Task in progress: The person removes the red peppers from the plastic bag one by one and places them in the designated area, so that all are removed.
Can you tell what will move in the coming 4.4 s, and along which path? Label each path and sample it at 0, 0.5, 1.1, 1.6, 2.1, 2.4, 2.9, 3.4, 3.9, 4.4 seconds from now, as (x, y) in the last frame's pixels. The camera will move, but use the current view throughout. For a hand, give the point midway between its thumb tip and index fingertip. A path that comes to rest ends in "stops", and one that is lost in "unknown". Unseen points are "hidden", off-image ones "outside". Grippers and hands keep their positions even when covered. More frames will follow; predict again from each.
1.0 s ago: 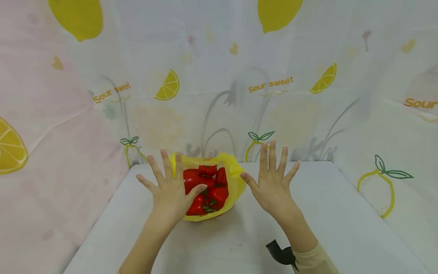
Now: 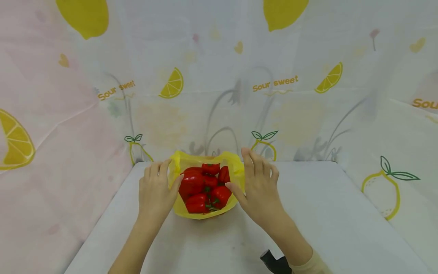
left hand: (172, 169) (177, 171) (179, 174) (180, 171) (176, 172) (173, 174) (171, 175) (168, 173) (168, 173) unknown
right hand: (231, 168) (217, 182) (204, 196) (201, 201) (203, 201) stops

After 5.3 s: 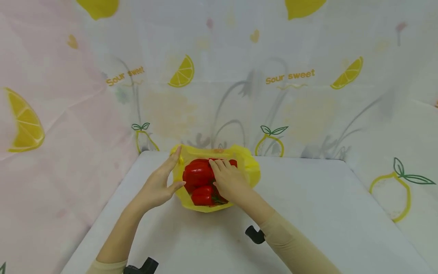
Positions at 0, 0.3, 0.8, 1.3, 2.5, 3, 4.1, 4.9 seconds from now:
red bell pepper: (198, 172) (198, 172) (198, 172) (192, 176) (191, 180) (194, 181) (195, 166) (225, 146)
left hand: (178, 166) (179, 167) (180, 167) (180, 169) (181, 173) (184, 174) (180, 173) (178, 176)
right hand: (208, 172) (201, 168) (192, 166) (185, 171) (187, 177) (188, 175) (186, 172) (216, 147)

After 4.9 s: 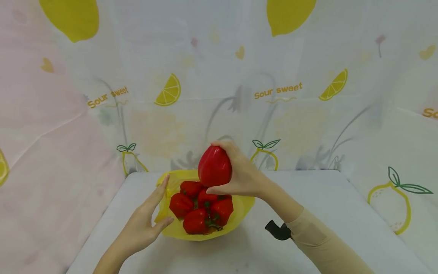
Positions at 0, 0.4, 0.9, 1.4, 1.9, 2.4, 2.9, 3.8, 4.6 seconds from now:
red bell pepper: (214, 167) (240, 163) (290, 156) (298, 160) (282, 173) (273, 185) (269, 187) (263, 185) (258, 189)
right hand: (205, 168) (227, 164) (252, 164) (265, 168) (265, 178) (258, 188) (253, 189) (250, 184) (256, 182)

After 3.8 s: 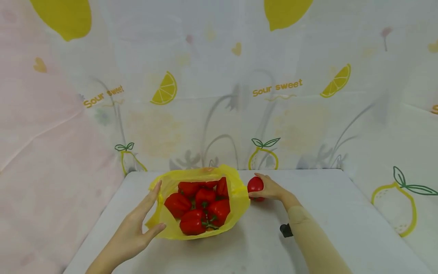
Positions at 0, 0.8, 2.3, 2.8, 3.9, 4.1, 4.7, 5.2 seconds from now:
red bell pepper: (256, 188) (247, 194) stops
left hand: (158, 206) (158, 207) (159, 209) (162, 211) stops
right hand: (248, 184) (255, 182) (194, 163) (169, 176) (180, 207) (177, 211) (180, 228) (188, 232)

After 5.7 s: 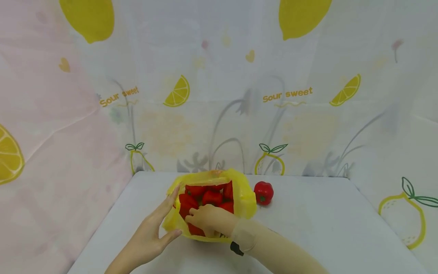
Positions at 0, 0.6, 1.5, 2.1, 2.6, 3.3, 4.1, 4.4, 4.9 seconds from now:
red bell pepper: (196, 225) (192, 205) (197, 184) (212, 174) (230, 170) (244, 171) (252, 171) (251, 172) (260, 166)
left hand: (176, 212) (175, 212) (174, 211) (173, 212) (173, 212) (175, 209) (167, 197) stops
right hand: (195, 233) (187, 210) (187, 186) (200, 177) (218, 173) (233, 172) (241, 172) (240, 173) (249, 168)

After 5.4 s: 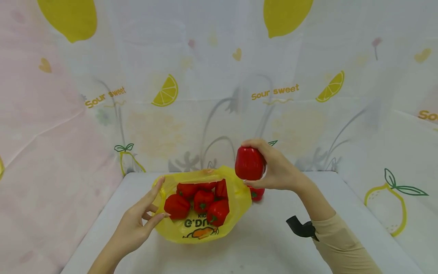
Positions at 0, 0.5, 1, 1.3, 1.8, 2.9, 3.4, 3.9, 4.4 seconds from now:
red bell pepper: (249, 164) (251, 162) (256, 159) (262, 159) (267, 159) (286, 163) (290, 167) (286, 177) (281, 182)
right hand: (240, 165) (241, 164) (247, 161) (253, 161) (258, 161) (277, 165) (282, 169) (279, 178) (274, 183)

